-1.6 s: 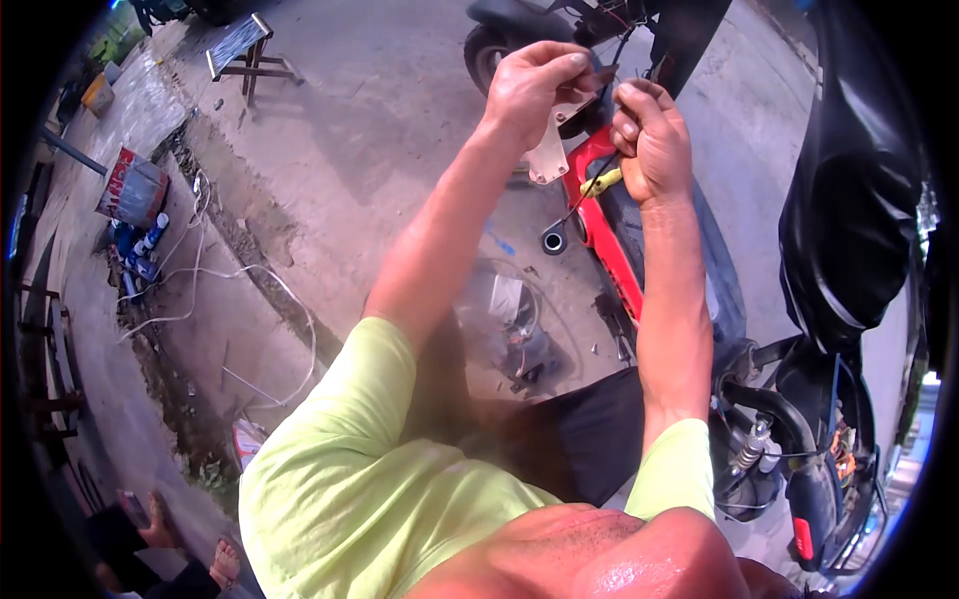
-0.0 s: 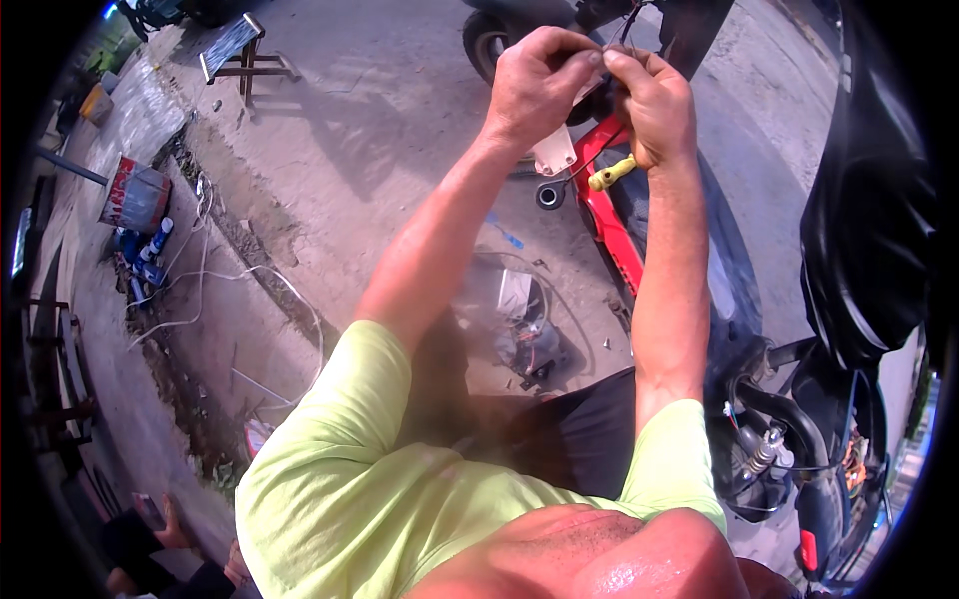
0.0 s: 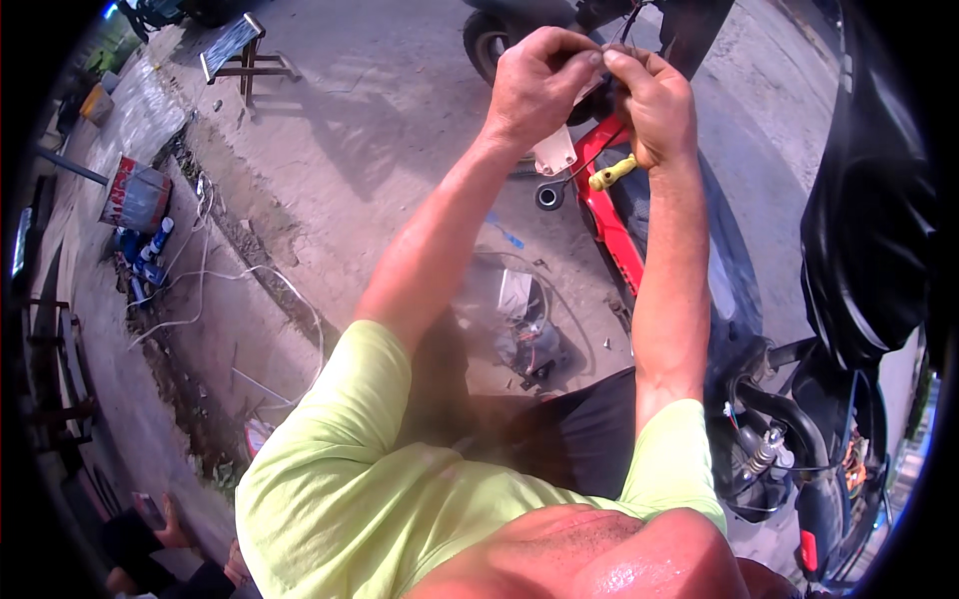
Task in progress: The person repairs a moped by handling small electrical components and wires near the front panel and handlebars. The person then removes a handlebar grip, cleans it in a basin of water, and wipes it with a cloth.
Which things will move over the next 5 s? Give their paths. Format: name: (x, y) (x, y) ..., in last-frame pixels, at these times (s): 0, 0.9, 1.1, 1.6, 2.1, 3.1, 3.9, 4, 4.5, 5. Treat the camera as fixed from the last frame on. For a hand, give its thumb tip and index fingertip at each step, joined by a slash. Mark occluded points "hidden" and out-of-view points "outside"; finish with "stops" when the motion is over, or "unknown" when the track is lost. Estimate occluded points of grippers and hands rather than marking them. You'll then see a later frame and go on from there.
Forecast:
black throttle grip with cable: (550, 195) (560, 208) (562, 213) (564, 203) (567, 218) (555, 217) (552, 194) (547, 206) (561, 210) (562, 200)
left hand: (592, 59)/(593, 51) (601, 59)/(605, 48) (601, 64)/(600, 53) (585, 49)/(594, 62) (604, 69)/(600, 56) (595, 68)/(597, 56) (606, 59)/(606, 43) (607, 62)/(603, 48) (590, 60)/(597, 75) (588, 51)/(597, 67)
right hand: (611, 55)/(606, 56) (621, 58)/(612, 69) (617, 57)/(608, 61) (627, 66)/(617, 69) (623, 64)/(611, 64) (623, 61)/(609, 62) (634, 64)/(620, 68) (625, 59)/(610, 59) (614, 66)/(608, 60) (638, 69)/(628, 60)

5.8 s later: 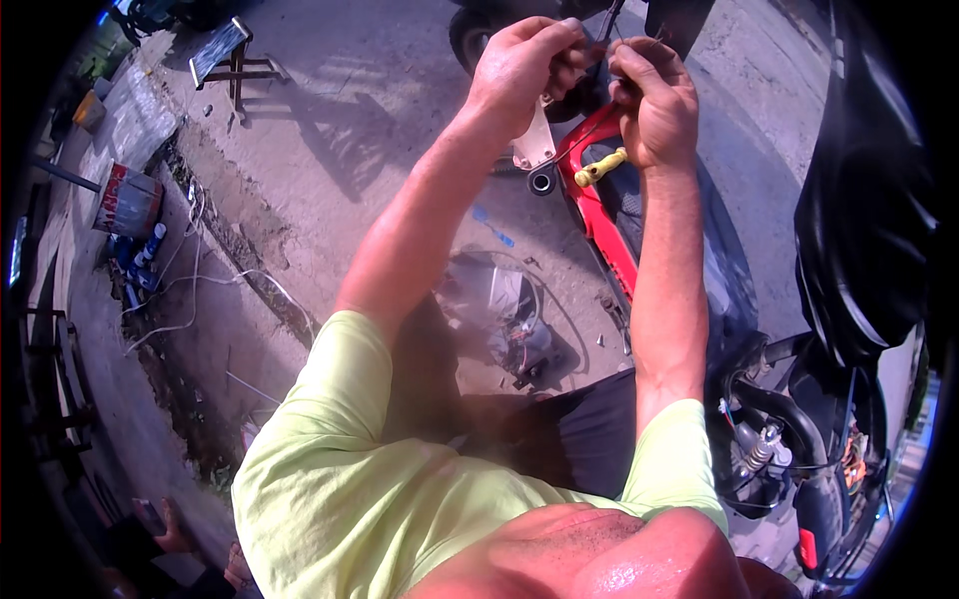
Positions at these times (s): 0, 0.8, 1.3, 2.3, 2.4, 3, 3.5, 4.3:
black throttle grip with cable: (541, 181) (574, 199) (569, 196) (566, 205) (565, 205) (567, 203) (568, 205) (569, 216)
left hand: (570, 27)/(577, 42) outside/(580, 9) (599, 20)/(605, 28) (600, 41)/(597, 41) (601, 43)/(597, 41) (605, 47)/(607, 36) (606, 43)/(609, 30) (597, 48)/(595, 40)
right hand: (626, 50)/(630, 43) (619, 46)/(622, 34) (627, 46)/(629, 33) (622, 50)/(615, 35) (622, 50)/(616, 36) (625, 52)/(618, 38) (624, 51)/(617, 40) (617, 54)/(603, 51)

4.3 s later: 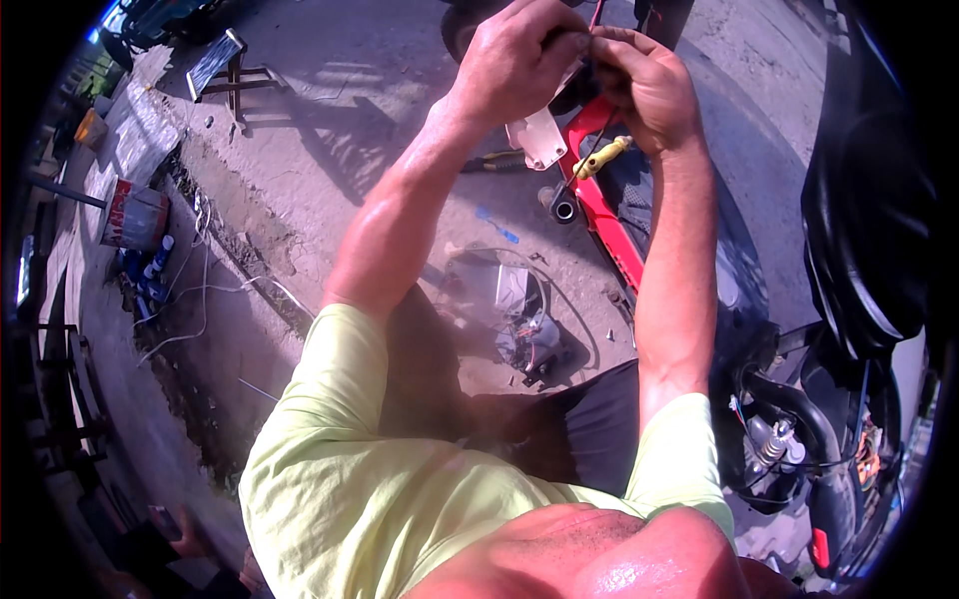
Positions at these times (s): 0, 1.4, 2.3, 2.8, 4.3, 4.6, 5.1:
left hand: (580, 34)/(577, 27) (584, 32)/(586, 22) (564, 34)/(572, 46) (586, 33)/(585, 33) (578, 9)/(586, 29) (584, 14)/(592, 28) (587, 25)/(586, 28)
right hand: (603, 40)/(589, 38) (594, 43)/(589, 44) (590, 44)/(583, 40) (605, 40)/(593, 36) (604, 33)/(599, 23) stops

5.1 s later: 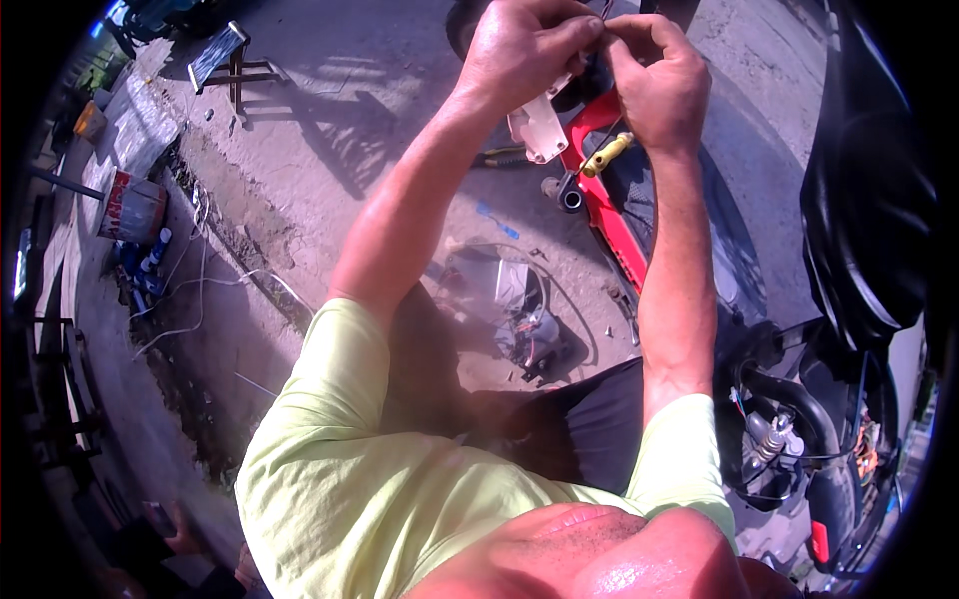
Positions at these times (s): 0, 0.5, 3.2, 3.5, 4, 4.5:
black throttle grip with cable: (572, 198) (545, 192) (561, 90) stops
moped's thin red and black wires: (607, 9) hidden (579, 26) stops
left hand: (598, 21)/(596, 25) (592, 10)/(595, 22) (561, 15)/(571, 21) stops
right hand: (612, 33)/(614, 22) (611, 39)/(607, 33) (548, 130)/(579, 129) stops

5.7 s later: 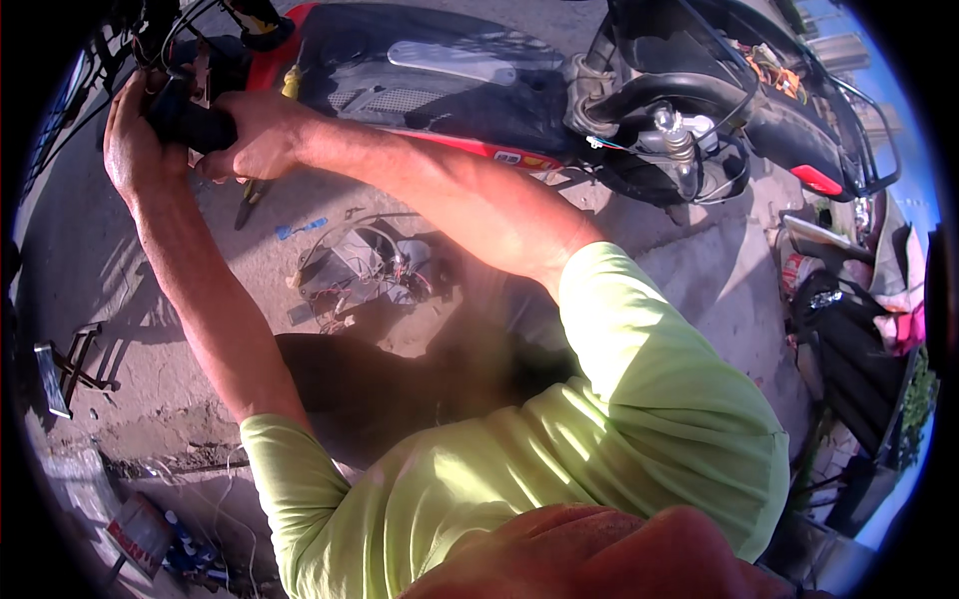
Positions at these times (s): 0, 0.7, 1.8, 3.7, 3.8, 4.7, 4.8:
left hand: (137, 82)/(150, 70) (136, 81)/(152, 74) (132, 83)/(146, 77) (130, 86)/(144, 78) (129, 87)/(144, 78) (126, 92)/(139, 84) (124, 94)/(136, 86)

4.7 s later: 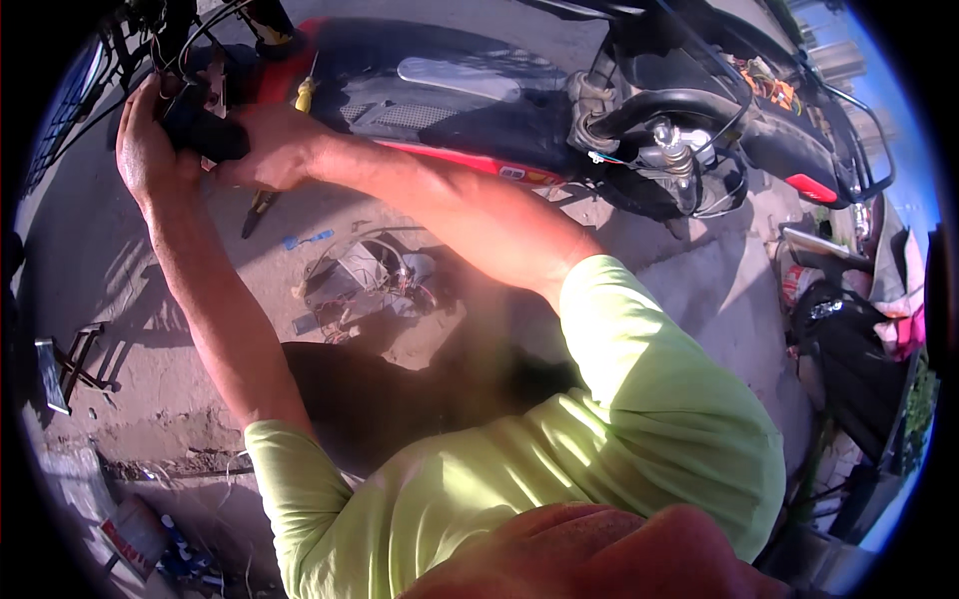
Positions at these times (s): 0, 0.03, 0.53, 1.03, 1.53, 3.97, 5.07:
black throttle grip with cable: (208, 132) (200, 136) (221, 129) (225, 117) (227, 118) (487, 134) (629, 276)
moped's thin red and black wires: hidden hidden hidden (133, 79) (135, 77) (120, 47) (120, 47)
left hand: (143, 91)/(156, 84) (142, 92)/(154, 85) (166, 73)/(175, 70) (170, 67)/(181, 63) (175, 68)/(184, 66) (111, 112)/(129, 119) (405, 173)/(410, 135)
right hand: (215, 188)/(224, 156) (210, 188)/(220, 158) (211, 173)/(209, 145) (219, 165)/(215, 134) (220, 170)/(215, 141) (478, 192)/(467, 150) (606, 334)/(566, 311)

